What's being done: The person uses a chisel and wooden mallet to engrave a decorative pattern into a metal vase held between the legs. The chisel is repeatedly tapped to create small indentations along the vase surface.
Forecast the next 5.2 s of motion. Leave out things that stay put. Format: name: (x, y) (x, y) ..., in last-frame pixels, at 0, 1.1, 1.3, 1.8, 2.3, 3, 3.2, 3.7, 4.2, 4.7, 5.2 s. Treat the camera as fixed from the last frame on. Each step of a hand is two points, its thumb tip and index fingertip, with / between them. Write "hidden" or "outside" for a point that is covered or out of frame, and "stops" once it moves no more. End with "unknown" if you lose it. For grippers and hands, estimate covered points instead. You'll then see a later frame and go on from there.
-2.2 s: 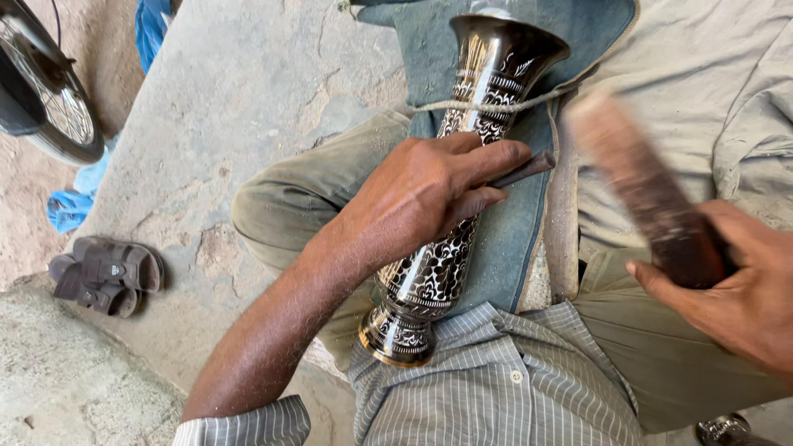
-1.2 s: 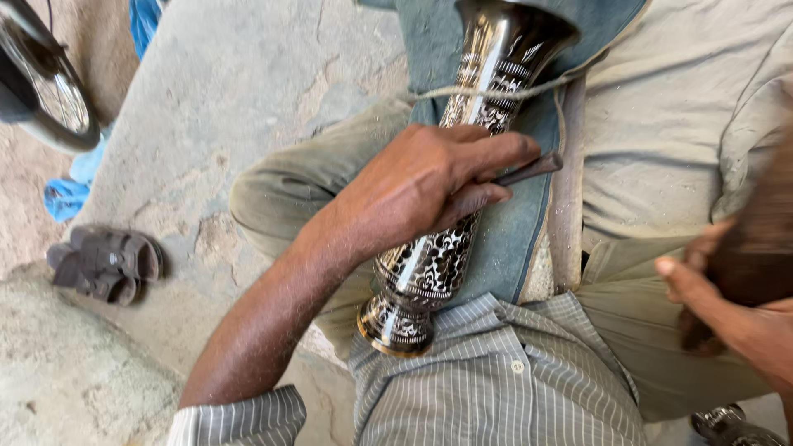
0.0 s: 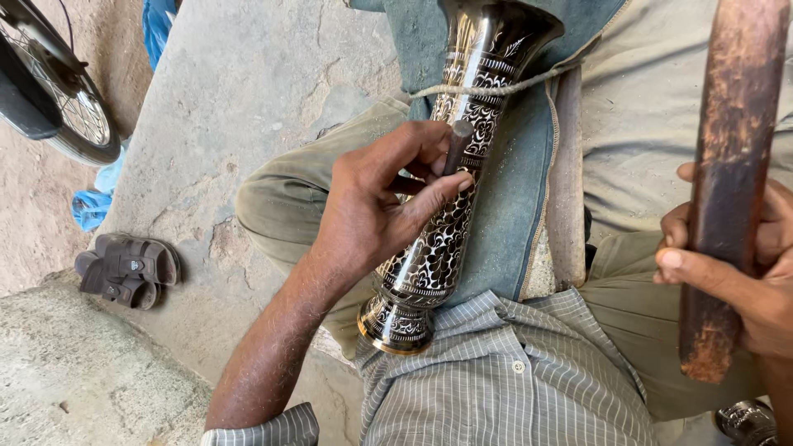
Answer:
engraved black metal vase: (449, 176) (449, 176) (449, 176) (449, 176) (449, 176) (449, 176) (449, 176) (449, 176) (449, 176) (462, 160) (482, 166)
small metal chisel: (455, 154) (524, 153) (521, 152) (520, 140) (517, 144) (523, 148) (526, 148) (534, 149) (469, 138) (383, 172) (408, 178)
wooden stick mallet: (731, 186) (703, 204) (638, 228) (710, 225) (705, 198) (663, 221) (701, 210) (650, 230) (591, 291) (588, 315) (588, 315)
left hand: (464, 190)/(452, 142) (507, 176)/(540, 128) (502, 177)/(533, 133) (506, 156)/(533, 124) (501, 169)/(537, 119) (509, 172)/(550, 122) (513, 174)/(554, 122) (515, 173)/(560, 119) (457, 181)/(462, 131) (390, 174)/(384, 156) (412, 172)/(402, 162)
right hand: (664, 255)/(682, 188) (611, 282)/(642, 243) (595, 297)/(618, 255) (613, 283)/(632, 265) (612, 278)/(635, 255) (600, 295)/(618, 268) (612, 282)/(635, 258) (617, 295)/(633, 265) (593, 344)/(615, 291) (510, 208)/(514, 145) (501, 201)/(539, 124)

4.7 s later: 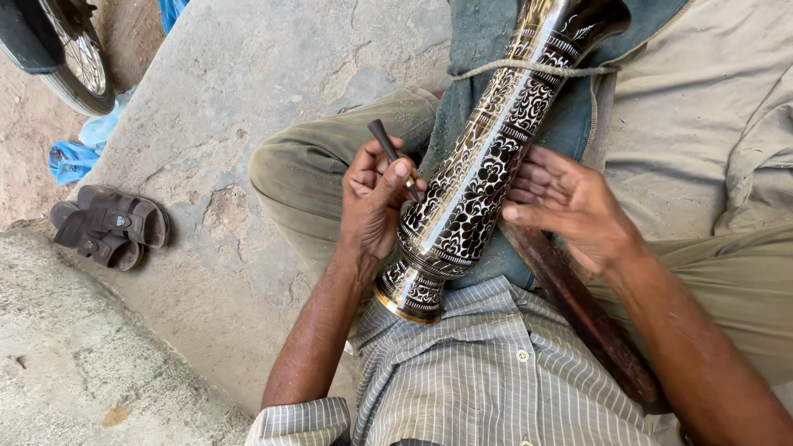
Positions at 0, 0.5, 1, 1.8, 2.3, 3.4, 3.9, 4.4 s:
engraved black metal vase: (488, 151) (506, 159) (501, 162) stops
small metal chisel: (395, 160) (418, 171) (416, 171) (544, 241) (554, 272) (550, 280) (546, 271) (546, 260)
wooden stick mallet: (582, 312) (582, 312) (582, 312) (759, 308) (726, 326) (700, 340) (665, 342) (666, 326)
left hand: (403, 162)/(397, 145) (422, 165)/(413, 155) (421, 170)/(416, 154) (531, 266)/(561, 219) (533, 290)/(589, 259) (526, 295)/(584, 268) (523, 293)/(584, 265) (525, 285)/(582, 252)
right hand: (513, 212)/(522, 153) (508, 204)/(550, 136) (511, 196)/(507, 147) (724, 345)/(724, 289) (644, 362)/(670, 345) (655, 387)/(683, 368) (643, 388)/(669, 360) (656, 391)/(679, 359)

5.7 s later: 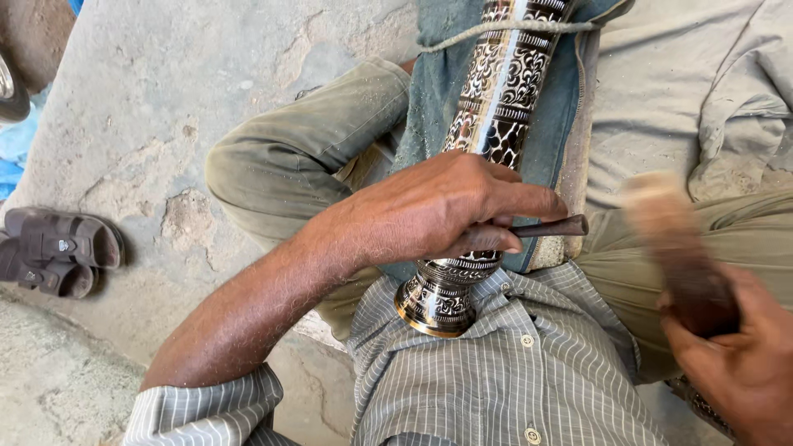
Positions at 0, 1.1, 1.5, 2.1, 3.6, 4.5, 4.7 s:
small metal chisel: (538, 229) (517, 196) (522, 211) (515, 212) (509, 216) (514, 206) (513, 201)
wooden stick mallet: (682, 260) (710, 263) (687, 272) (603, 269) (664, 268) (678, 237) (609, 240)
left hand: (523, 261)/(578, 219) (511, 224)/(536, 173) (511, 237)/(551, 185) (506, 232)/(529, 194) (496, 238)/(534, 203) (501, 228)/(536, 186) (499, 229)/(533, 184)
right hand: (665, 322)/(684, 287) (672, 281)/(699, 261) (616, 324)/(619, 292) (607, 325)/(621, 298) (592, 325)/(613, 303) (621, 289)/(631, 287) (615, 284)/(626, 282)

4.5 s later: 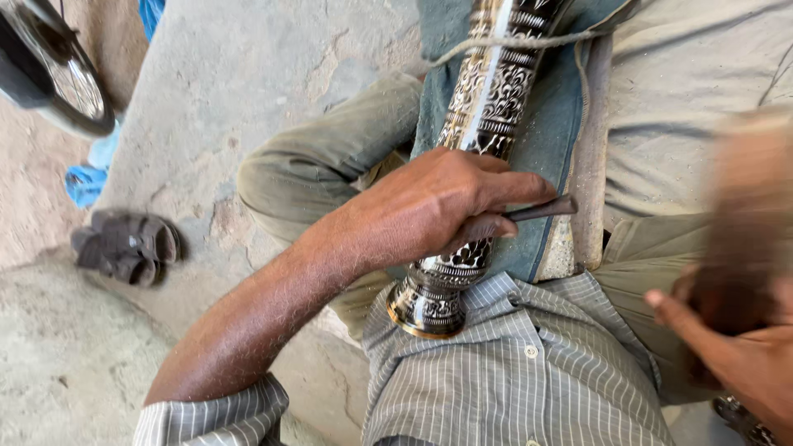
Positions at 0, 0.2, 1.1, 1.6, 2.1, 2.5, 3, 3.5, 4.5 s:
small metal chisel: (532, 212) (530, 207) (534, 200) (532, 195) (524, 192) (506, 196) (472, 204) (464, 206) (474, 199)
wooden stick mallet: (737, 248) (655, 249) (773, 276) (780, 269) (785, 234) (661, 194) (739, 153) (606, 197) (606, 178)
left hand: (517, 234)/(555, 192) (515, 235)/(551, 190) (523, 227)/(549, 174) (517, 227)/(542, 171) (514, 223)/(535, 167) (507, 224)/(524, 169) (478, 226)/(470, 192) (468, 224)/(462, 186) (474, 222)/(476, 180)
right hand: (667, 303)/(680, 301) (660, 297)/(674, 295) (681, 284)/(708, 272) (684, 269)/(707, 262) (739, 250)/(731, 236) (670, 258)/(694, 249) (681, 246)/(680, 233) (702, 214)/(691, 176) (690, 238)/(679, 190)

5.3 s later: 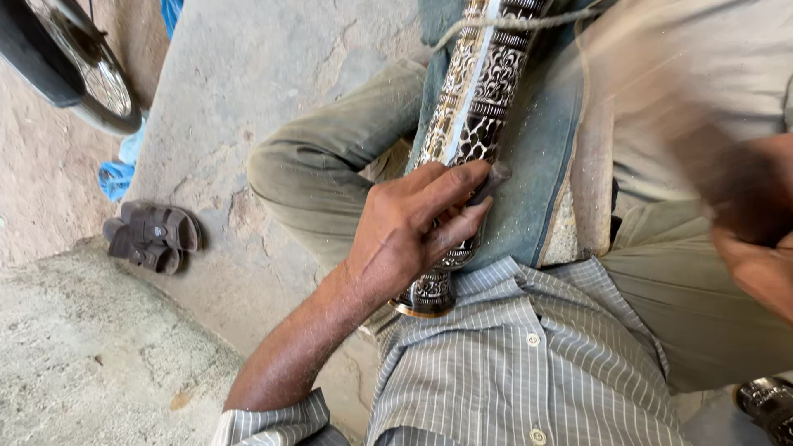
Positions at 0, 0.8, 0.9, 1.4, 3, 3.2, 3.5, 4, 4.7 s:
small metal chisel: (486, 186) (459, 193) (465, 192) (466, 191) (473, 197) (478, 191) (447, 188) (467, 189) (475, 202)
wooden stick mallet: (688, 136) (646, 136) (633, 150) (641, 133) (640, 168) (767, 185) (674, 113) (664, 132) (638, 161)
left hand: (483, 212)/(484, 167) (470, 219)/(459, 177) (471, 220)/(461, 173) (470, 216)/(461, 174) (477, 215)/(476, 172) (474, 216)/(473, 174) (467, 216)/(455, 169) (471, 228)/(467, 178) (479, 227)/(478, 179)
right hand: (706, 212)/(695, 189) (710, 189)/(704, 140) (718, 188)/(708, 138) (719, 214)/(688, 166) (759, 197)/(735, 187) (714, 204)/(706, 177) (721, 190)/(716, 159) (717, 207)/(717, 172) (684, 215)/(690, 191)

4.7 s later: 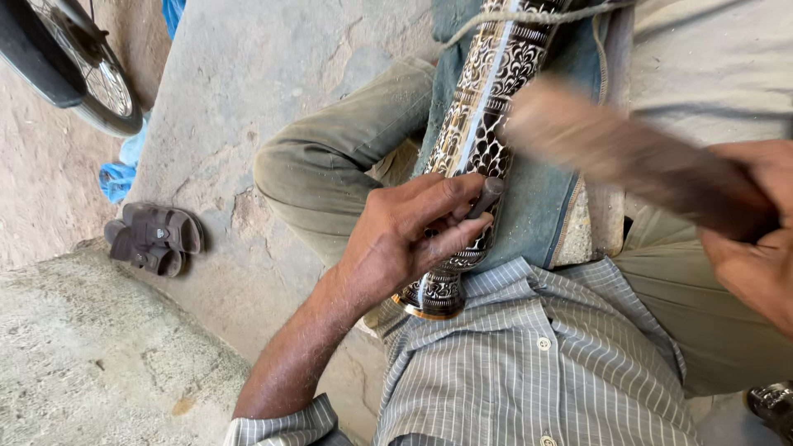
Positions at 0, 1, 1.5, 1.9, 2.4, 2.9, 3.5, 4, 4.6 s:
small metal chisel: (483, 202) (490, 202) (487, 205) (487, 199) (486, 193) (502, 205) (488, 184) (500, 194) (460, 174)
wooden stick mallet: (644, 161) (740, 126) (640, 189) (765, 175) (716, 180) (629, 206) (751, 293) (662, 166) (715, 203)
left hand: (487, 227)/(487, 179) (489, 226)/(493, 182) (488, 229)/(492, 186) (487, 228)/(490, 184) (488, 227)/(488, 180) (492, 229)/(495, 191) (493, 213)/(490, 172) (487, 219)/(491, 185) (479, 207)/(476, 161)
right hand: (691, 215)/(697, 191) (709, 211)/(717, 205) (717, 221)/(707, 192) (683, 247)/(707, 233) (671, 265)/(694, 256) (674, 261)/(695, 229) (696, 243)/(718, 239) (672, 264)/(677, 237) (650, 269)/(676, 244)

